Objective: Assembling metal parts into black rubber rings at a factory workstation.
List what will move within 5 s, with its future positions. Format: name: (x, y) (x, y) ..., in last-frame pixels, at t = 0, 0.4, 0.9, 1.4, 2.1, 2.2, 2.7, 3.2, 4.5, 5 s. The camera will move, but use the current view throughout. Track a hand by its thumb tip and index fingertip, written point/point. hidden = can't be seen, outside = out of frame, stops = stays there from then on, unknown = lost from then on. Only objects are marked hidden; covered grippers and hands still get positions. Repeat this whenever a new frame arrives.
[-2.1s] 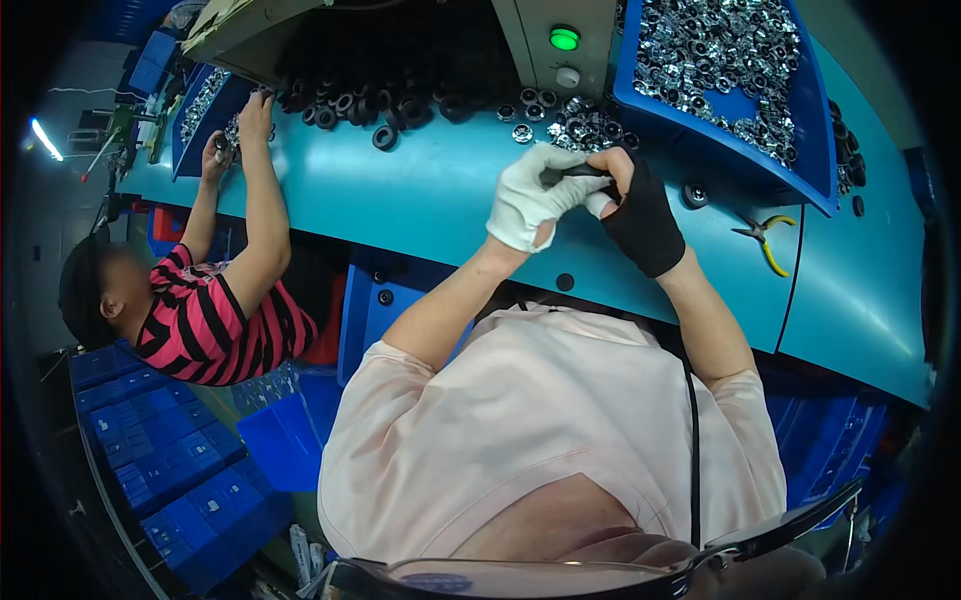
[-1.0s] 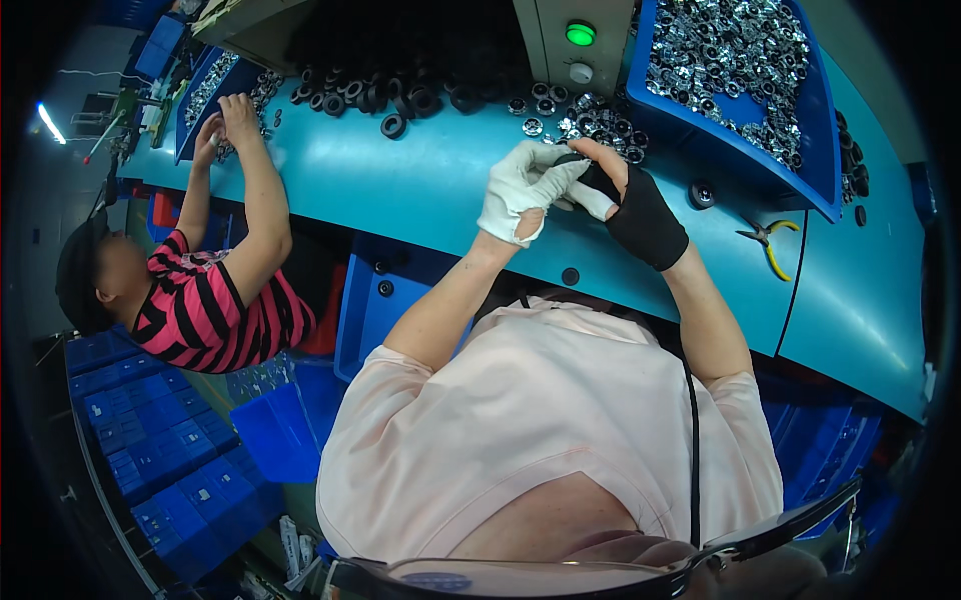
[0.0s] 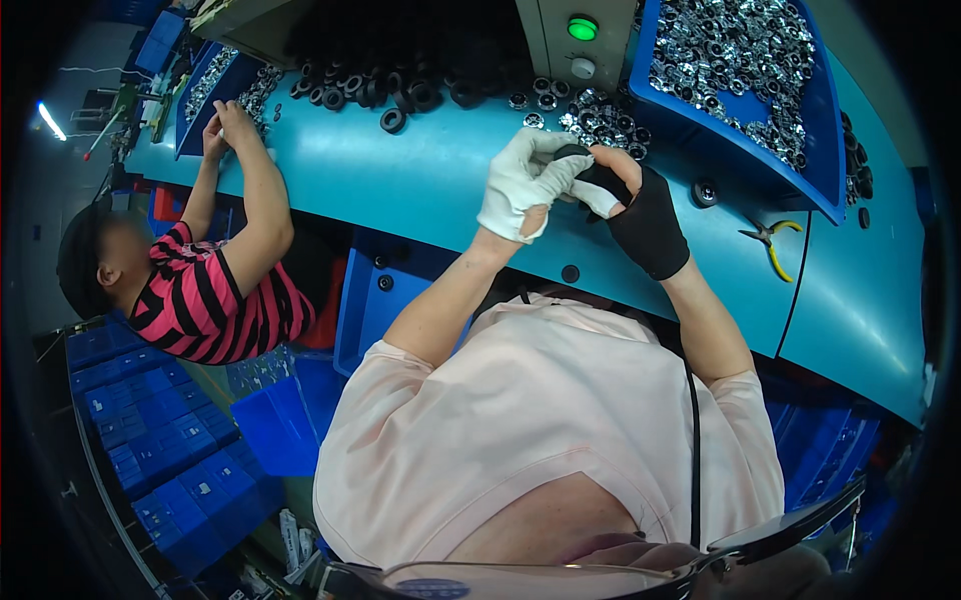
black rubber ring with metal hub: (574, 159) (575, 164) (570, 176) (574, 185) (555, 187) (551, 192) (444, 228) (350, 335) hidden hidden
left hand: (576, 161)/(571, 142) (560, 144)/(569, 142) (564, 160)/(575, 154) (574, 165)/(584, 161) (565, 155)/(579, 158) (561, 164)/(578, 165) (463, 206)/(458, 201) (500, 207)/(503, 187) (599, 159)/(586, 106) (600, 157)/(597, 97)
right hand: (578, 193)/(582, 157) (579, 180)/(578, 163) (586, 179)/(587, 156) (578, 197)/(580, 140) (570, 197)/(578, 134) (572, 202)/(576, 139) (571, 192)/(571, 150) (589, 164)/(599, 112) (647, 89)/(591, 92) (624, 113)/(575, 123)

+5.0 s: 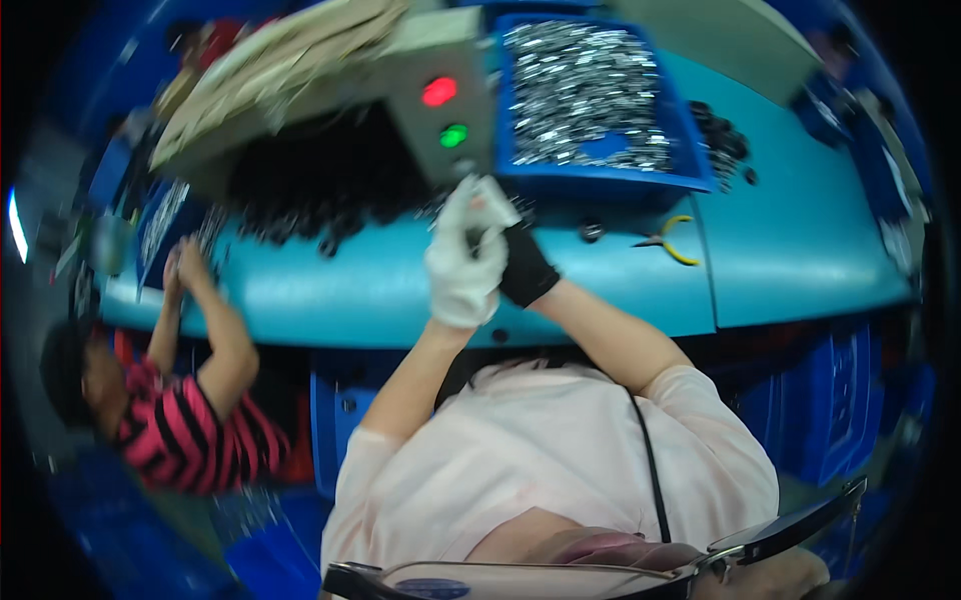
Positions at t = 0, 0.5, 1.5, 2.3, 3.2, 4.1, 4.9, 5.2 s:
chrome metal hub: hidden hidden hidden (546, 228) (560, 226) (532, 236) (534, 230) (523, 220)
left hand: (486, 232)/(467, 185) (510, 251)/(471, 200) (449, 249)/(436, 198) (508, 256)/(474, 206) (399, 124)/(402, 107) (367, 136)/(365, 122) (380, 117)/(376, 99) (379, 149)/(377, 133)
right hand: (492, 191)/(460, 212) (484, 189)/(469, 186) (561, 204)/(561, 179) (545, 238)/(548, 215) (557, 234)/(560, 217) (523, 246)/(522, 228) (525, 254)/(528, 221) (522, 235)/(517, 209)

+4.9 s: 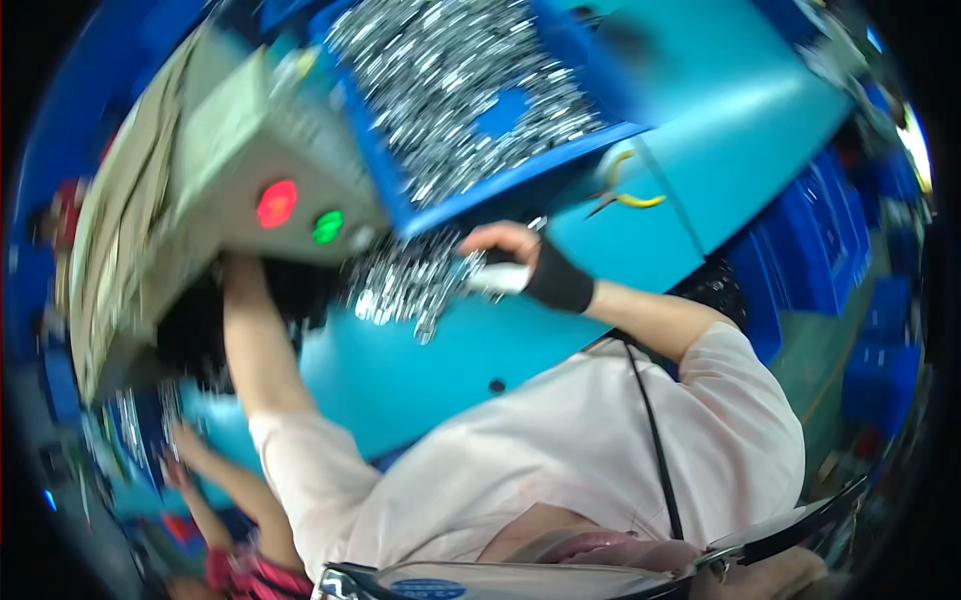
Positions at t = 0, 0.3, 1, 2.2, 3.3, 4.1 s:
chrome metal hub: (475, 259) (460, 261) (421, 286) (430, 300) hidden (440, 335)
black rubber ring: hidden hidden (399, 307) (421, 310) (430, 329) (442, 333)
left hand: (249, 200)/(235, 183) (265, 254)/(253, 235) (407, 320)/(386, 294) (439, 315)/(416, 297) (440, 339)/(430, 331) (431, 350)/(434, 337)
right hand: (478, 292)/(464, 252) (468, 281)/(446, 251) (430, 303)/(413, 273) (443, 325)/(421, 297) (450, 350)/(433, 321) (453, 352)/(440, 325)

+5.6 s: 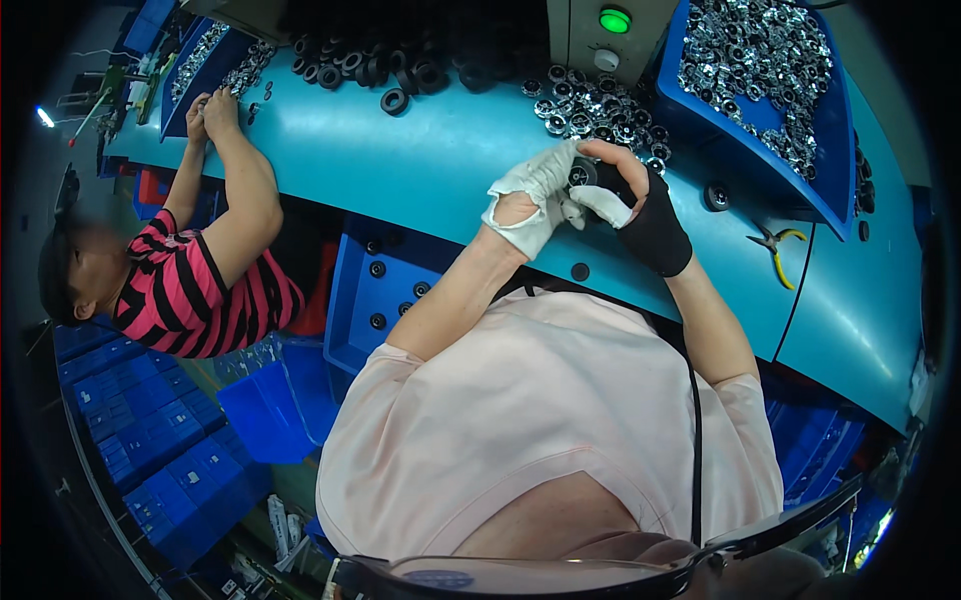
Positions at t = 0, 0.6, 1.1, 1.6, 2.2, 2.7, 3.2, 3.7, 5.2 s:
chrome metal hub: (580, 175) (558, 209) hidden hidden hidden hidden hidden hidden hidden
black rubber ring: (583, 174) (561, 207) hidden hidden hidden hidden hidden hidden hidden
chrome metal hub: hidden hidden (665, 191) (661, 197) (673, 200) (634, 130) (618, 136) (622, 133) (609, 145)
black rubber ring: hidden hidden hidden hidden hidden hidden (584, 124) (563, 117) (581, 138)
left hand: (563, 153)/(588, 154) (553, 181)/(560, 174) (391, 256)/(389, 258) outside outside (562, 90)/(559, 65) (585, 139)/(580, 105) (558, 114)/(575, 105) (580, 152)/(578, 124)
right hand: (582, 195)/(580, 146) (563, 242)/(567, 184) (668, 206)/(677, 184) (660, 210)/(670, 190) (656, 215)/(670, 186) (626, 150)/(639, 116) (607, 155)/(618, 121) (608, 157)/(620, 118) (602, 163)/(609, 129)

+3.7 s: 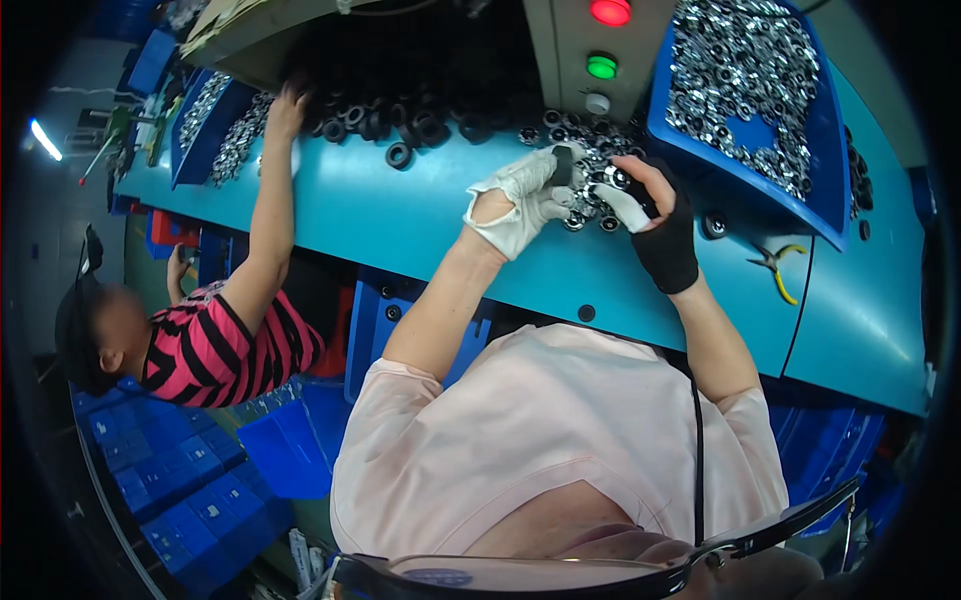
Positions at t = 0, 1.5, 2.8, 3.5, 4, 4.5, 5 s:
chrome metal hub: (617, 177) (605, 190) (586, 214) stops
black rubber ring: (560, 165) (579, 184) (584, 207) (585, 209) (590, 215) (592, 202) (583, 189)
left hand: (555, 164)/(570, 150) (579, 199)/(575, 169) (597, 226)/(588, 196) (571, 200)/(577, 184) (572, 199)/(586, 200) (574, 199)/(580, 185) (572, 203)/(570, 177)
right hand: (605, 202)/(615, 163) (600, 209)/(604, 175) (593, 230)/(595, 193) (575, 233)/(589, 205) (580, 237)/(591, 206) (587, 219)/(587, 195) (588, 204)/(582, 180)

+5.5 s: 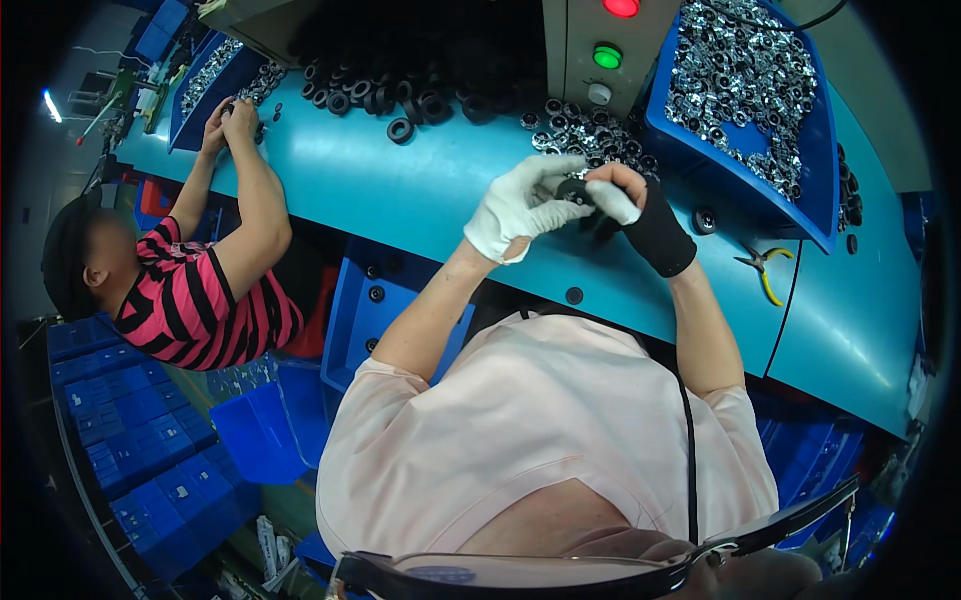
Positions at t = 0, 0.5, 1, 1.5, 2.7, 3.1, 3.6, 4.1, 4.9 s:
chrome metal hub: (575, 195) (580, 187) (586, 180) hidden (597, 232) hidden hidden hidden hidden
black rubber ring: (574, 193) (582, 193) (594, 195) (595, 207) (599, 233) hidden hidden hidden hidden
left hand: (578, 213)/(576, 161) (564, 222)/(579, 165) (574, 207)/(573, 165) (583, 209)/(596, 196) (592, 211)/(592, 220) (600, 225)/(610, 235) (538, 249)/(559, 238) (539, 286)/(557, 266) (559, 247)/(565, 221)
right hand: (586, 196)/(581, 191) (572, 212)/(575, 193) (584, 196)/(589, 168) (601, 197)/(589, 173) (630, 201)/(589, 197) (608, 226)/(610, 190) (578, 237)/(573, 186) (551, 306)/(550, 252) (568, 276)/(572, 231)

